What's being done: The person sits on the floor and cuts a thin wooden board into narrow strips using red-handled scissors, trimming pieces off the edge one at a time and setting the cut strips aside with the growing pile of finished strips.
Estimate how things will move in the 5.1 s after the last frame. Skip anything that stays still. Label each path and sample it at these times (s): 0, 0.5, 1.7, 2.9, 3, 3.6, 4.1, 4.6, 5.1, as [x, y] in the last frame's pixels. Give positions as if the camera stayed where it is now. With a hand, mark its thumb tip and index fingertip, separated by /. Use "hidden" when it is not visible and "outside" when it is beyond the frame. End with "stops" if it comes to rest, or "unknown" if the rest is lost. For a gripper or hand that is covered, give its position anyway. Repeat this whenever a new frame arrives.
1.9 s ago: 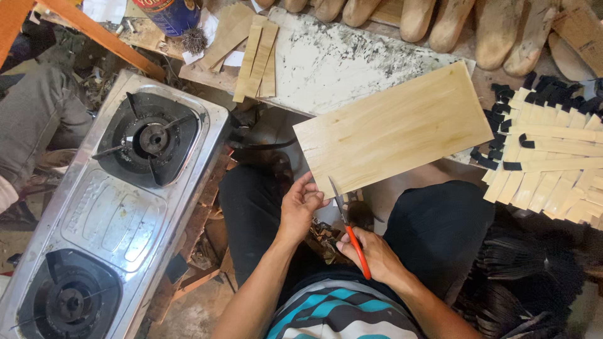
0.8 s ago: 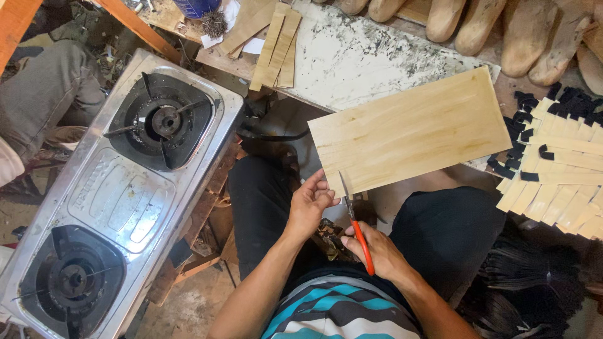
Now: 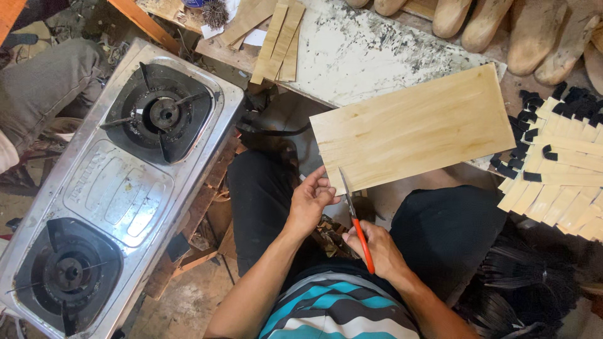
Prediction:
red-handled scissors: [354, 218] [357, 219] [351, 203] [340, 199] [338, 200] [334, 203] [338, 202] [337, 188] [339, 191]
thin tan wooden board: [413, 129] [415, 130] [412, 133] [402, 138] [400, 139] [403, 149] [393, 130] [405, 135] [405, 137]
left hand: [334, 189]/[330, 166] [331, 173]/[321, 147] [326, 168]/[313, 145] [315, 168]/[307, 145] [311, 169]/[305, 146] [314, 167]/[309, 147] [310, 160]/[301, 139] [317, 171]/[308, 149] [310, 160]/[303, 143]
right hand: [345, 236]/[353, 238] [347, 236]/[356, 240] [344, 222]/[352, 228] [334, 219]/[336, 225] [330, 217]/[336, 224] [325, 220]/[332, 231] [333, 221]/[342, 235] [327, 209]/[324, 205] [330, 211]/[333, 212]

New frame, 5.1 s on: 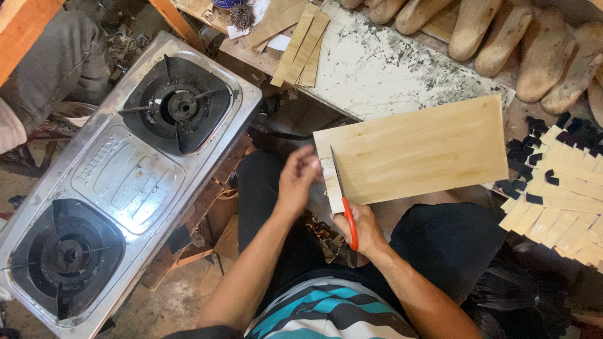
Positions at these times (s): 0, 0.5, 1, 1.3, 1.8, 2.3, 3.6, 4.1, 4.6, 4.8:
red-handled scissors: [344, 198] [349, 191] [345, 180] [346, 186] [345, 169] [349, 162] [374, 209] [375, 218] [369, 239] [362, 243]
thin tan wooden board: [413, 151] [412, 142] [399, 125] [399, 126] [426, 141] [431, 142] [422, 152] [423, 153] [417, 144] [416, 143]
narrow tan wooden strip: hidden hidden hidden hidden [335, 170] [339, 161] [290, 54] [300, 50] stops
left hand: [318, 164]/[312, 148] [322, 144]/[318, 127] [310, 131]/[307, 116] [307, 125]/[304, 109] [325, 139]/[323, 123] [331, 130]/[330, 114] [281, 92]/[269, 79] [306, 119]/[301, 107] [340, 189]/[347, 179] [335, 185]/[339, 165]
right hand: [334, 217]/[336, 218] [337, 209]/[346, 220] [334, 201]/[341, 208] [344, 205]/[345, 212] [337, 185]/[337, 197] [343, 181]/[342, 186] [359, 225]/[362, 228] [361, 234]/[362, 236] [358, 258]/[358, 254] [352, 264]/[354, 263]

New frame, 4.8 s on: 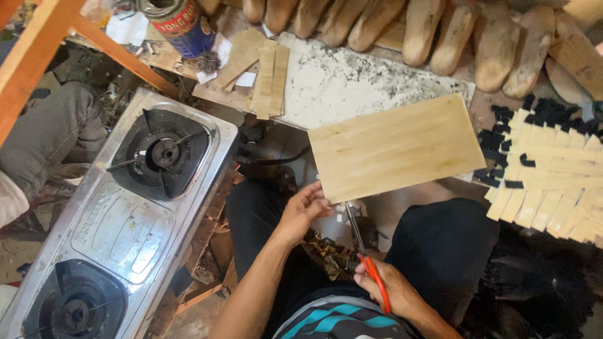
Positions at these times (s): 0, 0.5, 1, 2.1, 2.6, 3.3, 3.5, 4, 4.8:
red-handled scissors: [364, 255] [354, 239] [355, 239] [352, 228] [350, 226] [355, 228] [356, 229] [354, 240] [344, 218]
thin tan wooden board: [396, 148] [397, 148] [397, 150] [402, 155] [399, 155] [404, 160] [406, 162] [394, 162] [405, 176]
left hand: [326, 202]/[327, 181] [330, 208]/[325, 184] [333, 211]/[328, 187] [331, 204]/[321, 177] [330, 206]/[319, 178] [328, 185]/[321, 164] [329, 187]/[321, 165] [315, 174]/[313, 161] [326, 195]/[321, 173]
right hand: [357, 278]/[360, 277] [346, 257]/[352, 255] [347, 257]/[353, 253] [343, 245]/[350, 248] [343, 244]/[352, 249] [352, 246]/[365, 261] [352, 249]/[363, 262] [350, 259]/[361, 274] [333, 236]/[332, 238]

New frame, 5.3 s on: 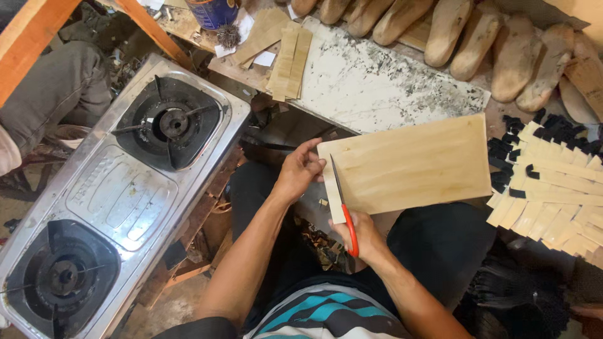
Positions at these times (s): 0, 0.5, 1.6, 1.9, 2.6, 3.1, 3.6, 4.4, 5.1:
red-handled scissors: [343, 205] [344, 183] [374, 177] [396, 208] [374, 231] [367, 227] [364, 222] [358, 225] [409, 224]
thin tan wooden board: [407, 166] [417, 163] [370, 213] [360, 225] [359, 217] [356, 211] [359, 207] [354, 202] [358, 200]
narrow tan wooden strip: hidden [335, 177] [303, 59] stops
left hand: [324, 162]/[321, 141] [329, 157]/[326, 134] [311, 122]/[305, 103] [308, 184]/[309, 172] [348, 267]/[356, 251] [334, 270]/[356, 249] [336, 263]/[355, 243] [350, 252]/[366, 236] [323, 191]/[333, 189]
right hand: [330, 222]/[338, 229] [336, 199]/[333, 200] [359, 192]/[363, 196] [388, 224]/[392, 222] [376, 242]/[387, 235] [366, 238]/[378, 229] [364, 233]/[374, 223] [364, 242]/[371, 221] [400, 230]/[417, 204]

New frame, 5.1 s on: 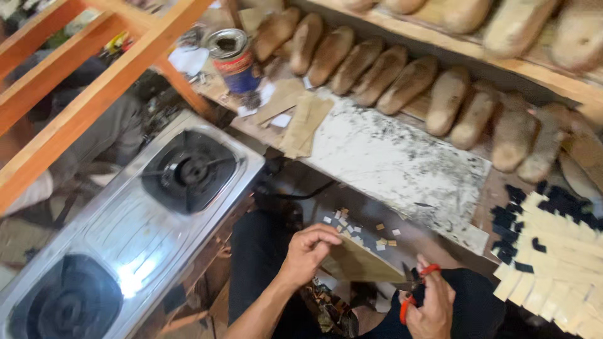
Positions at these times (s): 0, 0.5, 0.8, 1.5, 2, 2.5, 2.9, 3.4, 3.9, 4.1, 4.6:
red-handled scissors: [415, 287] [447, 281] [503, 259] [433, 285] [350, 284] [346, 274] stops
thin tan wooden board: [360, 261] [355, 270] [380, 260] [380, 185] [385, 188] [385, 193] [387, 195] [389, 197] stops
left hand: [327, 245]/[337, 244] [326, 231]/[335, 231] [318, 233]/[307, 211] [324, 232]/[327, 220] [324, 235]/[316, 205] [328, 243]/[318, 213] [329, 245]/[319, 216] [329, 247]/[320, 216] [330, 247]/[321, 216] [330, 248]/[321, 218] [325, 232]/[320, 207]
right hand: [405, 293]/[423, 266] [415, 296]/[420, 276] [457, 264]/[468, 253] [415, 279]/[419, 269] [342, 304]/[347, 310] [337, 294]/[343, 296] [337, 292]/[343, 294] [336, 293]/[343, 290] [338, 291]/[344, 294] [338, 292]/[343, 298] [339, 294]/[347, 302]

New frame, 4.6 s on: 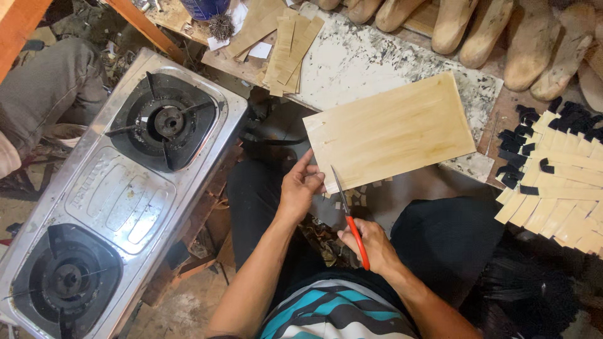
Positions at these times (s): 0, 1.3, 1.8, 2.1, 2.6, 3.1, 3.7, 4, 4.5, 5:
red-handled scissors: [348, 217] [345, 207] [354, 203] [355, 204] [353, 201] [352, 197] [349, 193] [342, 190] [344, 184] [348, 174]
thin tan wooden board: [390, 132] [389, 134] [396, 137] [399, 141] [398, 148] [412, 155] [403, 147] [392, 143] [399, 142] [411, 137]
left hand: [321, 175]/[314, 150] [320, 165]/[310, 141] [326, 159]/[318, 140] [328, 155]/[320, 137] [328, 163]/[323, 146] [334, 173]/[328, 149] [325, 153]/[318, 129] [317, 150]/[308, 125] [324, 149]/[315, 124] [329, 145]/[322, 120]
right hand: [340, 233]/[348, 239] [339, 223]/[348, 228] [347, 224]/[353, 236] [354, 227]/[348, 232] [349, 220]/[355, 229] [341, 214]/[345, 223] [340, 212]/[342, 217] [329, 207]/[339, 218] [329, 200]/[341, 214] [332, 188]/[337, 192]

